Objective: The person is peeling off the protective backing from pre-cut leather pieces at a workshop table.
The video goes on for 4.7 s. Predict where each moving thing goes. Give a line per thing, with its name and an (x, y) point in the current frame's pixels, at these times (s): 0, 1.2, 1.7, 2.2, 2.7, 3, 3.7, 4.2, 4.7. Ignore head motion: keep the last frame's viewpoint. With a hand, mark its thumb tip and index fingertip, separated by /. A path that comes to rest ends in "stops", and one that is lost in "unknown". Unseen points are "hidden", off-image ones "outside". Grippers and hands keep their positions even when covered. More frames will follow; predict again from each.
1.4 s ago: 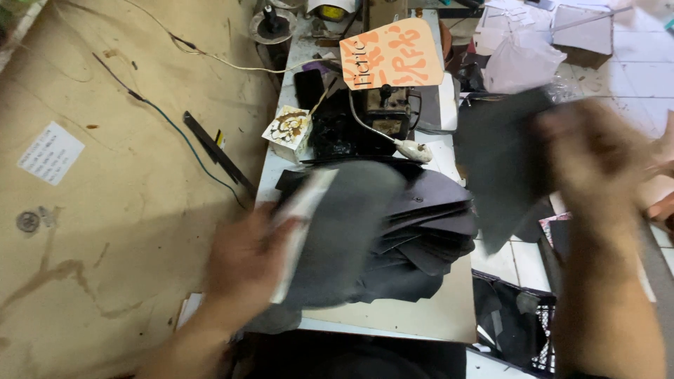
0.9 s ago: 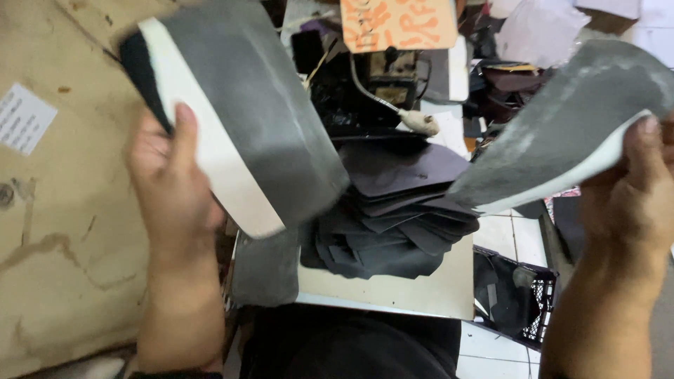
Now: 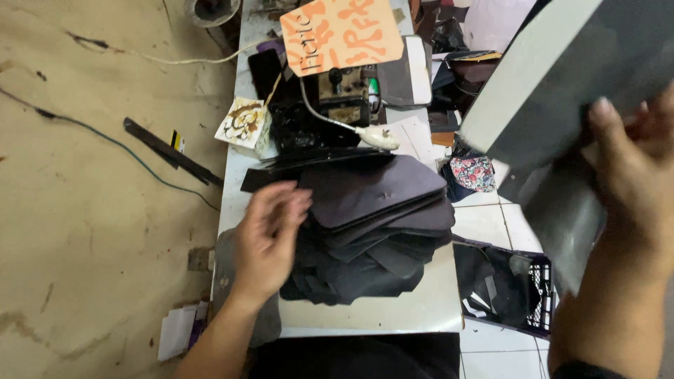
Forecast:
black leather flap with metal snap: (371, 189) (357, 203) (309, 214) (269, 211) (261, 204) (224, 202) (229, 203) (276, 192) (305, 184)
stack of dark purple leather pieces: (388, 213) (388, 213) (419, 189) (416, 170) (417, 160) (406, 162) (412, 153) (404, 157) (379, 179)
left hand: (295, 210)/(292, 189) (308, 284)/(302, 218) (224, 272)/(240, 249) (200, 257)/(211, 230) (189, 256)/(188, 225) (166, 251)/(174, 225) (175, 255)/(177, 223) (207, 248)/(221, 215) (231, 248)/(241, 216)
right hand: (592, 102)/(622, 57) (398, 283)/(399, 271) (358, 242)/(362, 201) (387, 175)/(392, 152) (413, 164)/(412, 157) (404, 167)/(397, 161) (406, 157)/(409, 145) (411, 148)/(409, 143) (370, 196)/(384, 177)

